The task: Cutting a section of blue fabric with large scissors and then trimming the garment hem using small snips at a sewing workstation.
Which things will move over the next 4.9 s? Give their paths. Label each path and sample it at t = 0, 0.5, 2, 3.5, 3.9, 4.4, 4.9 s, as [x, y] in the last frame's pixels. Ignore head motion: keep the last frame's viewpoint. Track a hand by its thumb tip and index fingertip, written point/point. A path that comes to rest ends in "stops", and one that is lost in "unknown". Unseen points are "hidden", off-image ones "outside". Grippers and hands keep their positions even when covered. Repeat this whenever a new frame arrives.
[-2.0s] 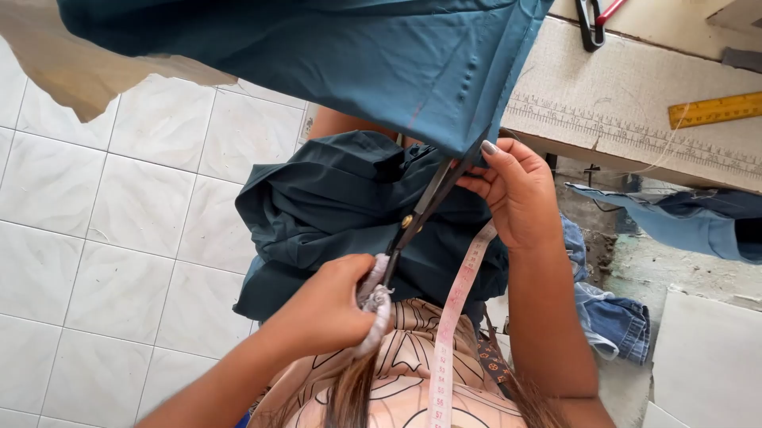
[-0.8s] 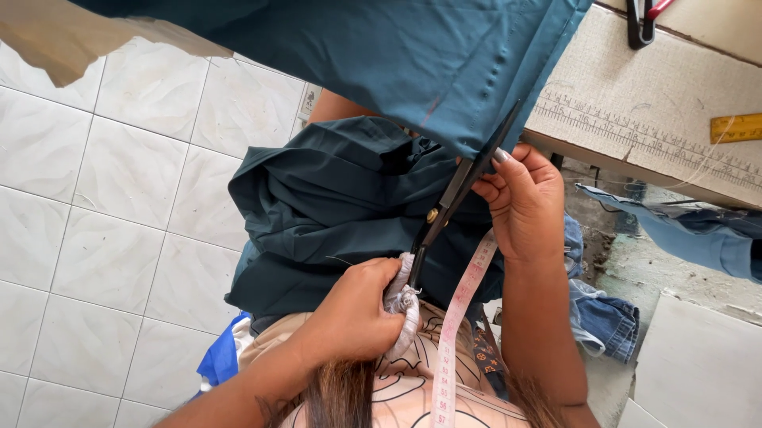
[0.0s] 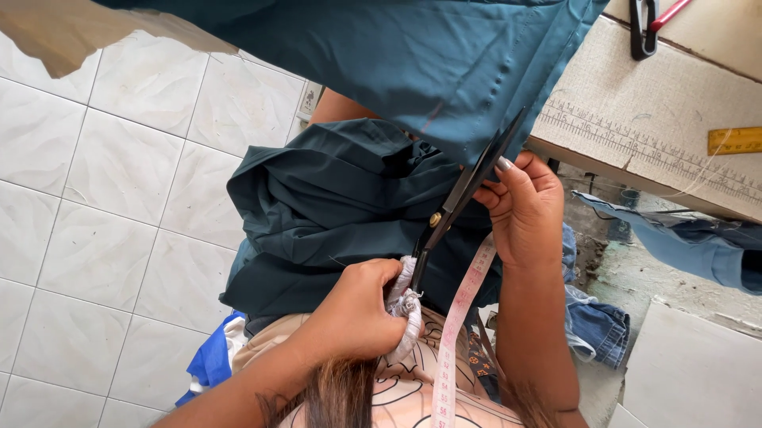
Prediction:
large black scissors with cloth-wrapped handles: [436, 222] [445, 205] [459, 184] [476, 153] [493, 133] [495, 131] [513, 118]
teal blue garment: [393, 62] [396, 53] [387, 21] outside outside outside outside
left hand: [404, 317]/[389, 309] [409, 295]/[389, 290] [411, 272]/[399, 264] [421, 238]/[413, 230] [425, 216]/[426, 208] [434, 210]/[437, 203] [446, 197]/[440, 184]
right hand: [500, 164]/[506, 165] [495, 173]/[500, 174] [481, 184]/[478, 184] [470, 198]/[484, 191] [464, 198]/[463, 186] [462, 184]/[453, 174] [455, 188]/[446, 178]

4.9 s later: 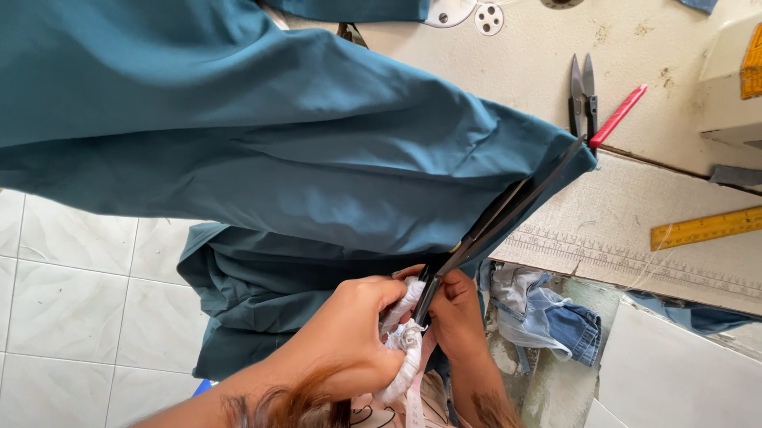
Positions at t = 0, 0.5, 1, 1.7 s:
large black scissors with cloth-wrapped handles: [455, 253] [466, 240] [469, 242] [494, 224]
teal blue garment: [250, 131] [242, 124] [234, 124] [193, 72]
left hand: [393, 344]/[385, 334] [406, 339]/[411, 327] [406, 339]/[396, 328] [445, 344]/[436, 334]
right hand: [411, 290]/[401, 278] [412, 309]/[407, 279] [410, 302]/[413, 289] [469, 317]/[481, 318]

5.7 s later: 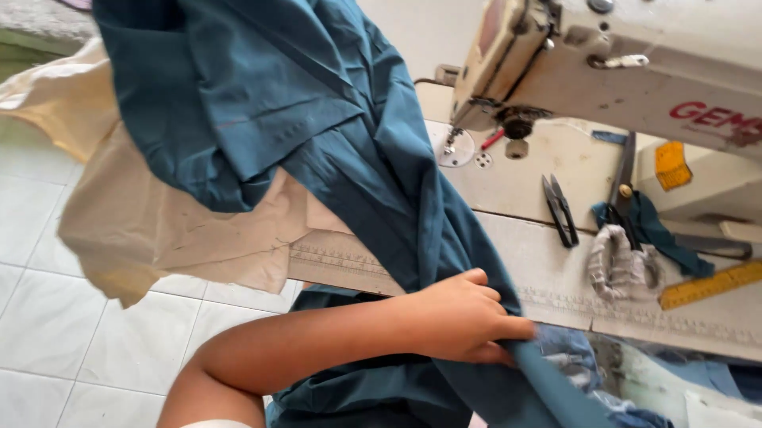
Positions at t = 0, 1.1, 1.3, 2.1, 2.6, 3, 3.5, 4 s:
teal blue garment: [316, 131] [293, 147] [293, 147] [297, 149] [298, 152] [311, 163] [318, 176] [326, 173]
small black thread snips: [560, 212] hidden hidden [432, 216] [399, 198] [426, 168] [435, 148] [482, 201]
left hand: [507, 367]/[535, 330] [573, 223]/[557, 190] [532, 237]/[549, 205] [453, 234]/[446, 243] [415, 211]/[414, 224] [443, 203]/[436, 198] [434, 159]/[438, 157] [467, 235]/[483, 215]

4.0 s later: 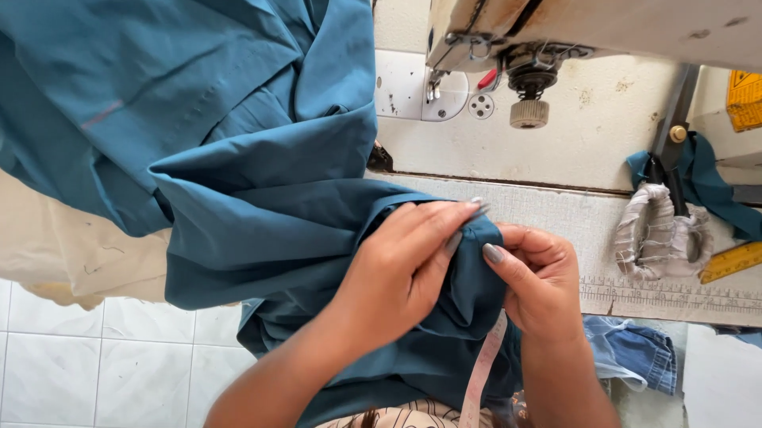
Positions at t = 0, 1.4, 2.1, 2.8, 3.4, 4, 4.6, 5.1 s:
small black thread snips: [467, 218] [457, 258] [446, 233] [464, 271] [460, 265] [456, 244] [461, 267] [462, 264]
left hand: [451, 239]/[474, 207] [463, 267]/[458, 235] [448, 243]/[443, 219] [464, 282]/[457, 252] [461, 277]/[453, 245] [455, 257]/[448, 224] [461, 274]/[454, 247] [461, 272]/[455, 246]
right hand: [489, 249]/[481, 237] [482, 258]/[484, 246] [482, 261]/[483, 252] [491, 258]/[484, 258] [482, 264]/[484, 256] [488, 263]/[491, 250] stops

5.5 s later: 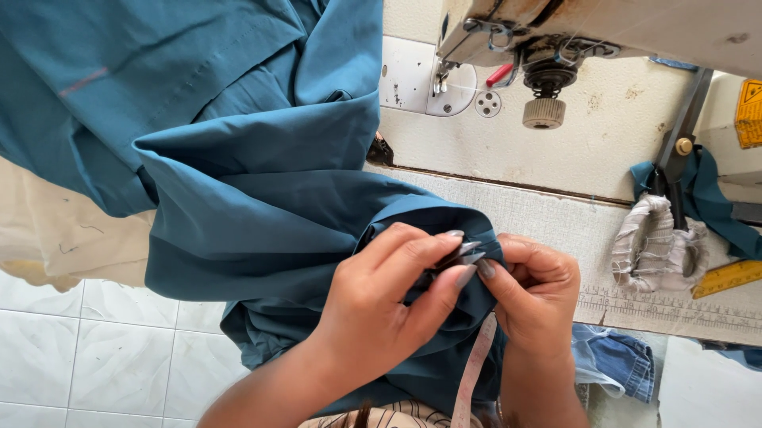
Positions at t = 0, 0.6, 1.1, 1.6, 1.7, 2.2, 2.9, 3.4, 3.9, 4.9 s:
small black thread snips: [460, 254] [447, 246] [348, 173] stops
left hand: [460, 266]/[455, 239] [450, 254]/[444, 224] [458, 265]/[469, 256] [453, 277]/[456, 277] [453, 269]/[456, 273] [427, 242]/[430, 249] [459, 264]/[454, 264] [459, 247]/[451, 259] [460, 285]/[451, 291] [438, 300]/[462, 274]
right hand: [482, 265]/[485, 252] [484, 260]/[488, 244] [489, 258]/[493, 259] [484, 280]/[507, 304] [482, 282]/[506, 304] [481, 279]/[501, 301] [476, 288]/[490, 298] [476, 290]/[480, 296] [477, 265]/[479, 272] [513, 264]/[511, 259]

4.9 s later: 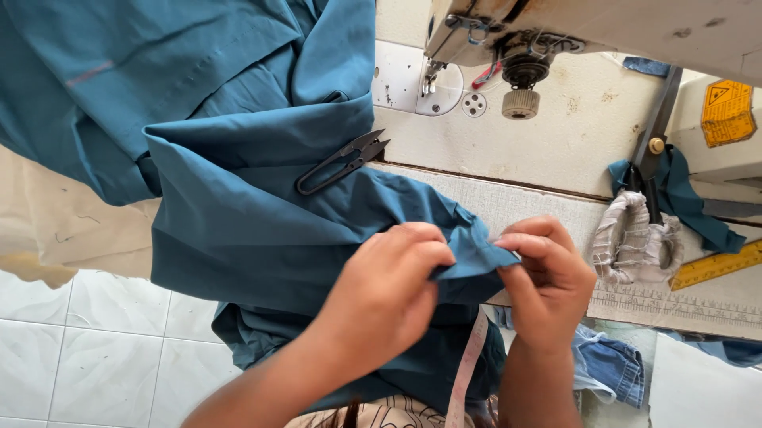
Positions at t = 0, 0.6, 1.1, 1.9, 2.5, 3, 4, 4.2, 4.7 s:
small black thread snips: [342, 163] [342, 163] [342, 163] [342, 163] [342, 163] [342, 163] [442, 218] [435, 217] [446, 229]
left hand: [426, 282]/[448, 256] [442, 244]/[422, 257] [437, 264]/[420, 288] [439, 263]/[424, 274] outside/[486, 390] [719, 75]/[743, 2] [415, 231]/[427, 213] [428, 238]/[425, 210] [435, 241]/[436, 216]
right hand: [498, 250]/[496, 245] [469, 278]/[467, 258] [449, 279]/[462, 267] [487, 263]/[479, 261] [476, 255]/[477, 252] [450, 225]/[453, 218] [461, 224]/[465, 219] stops

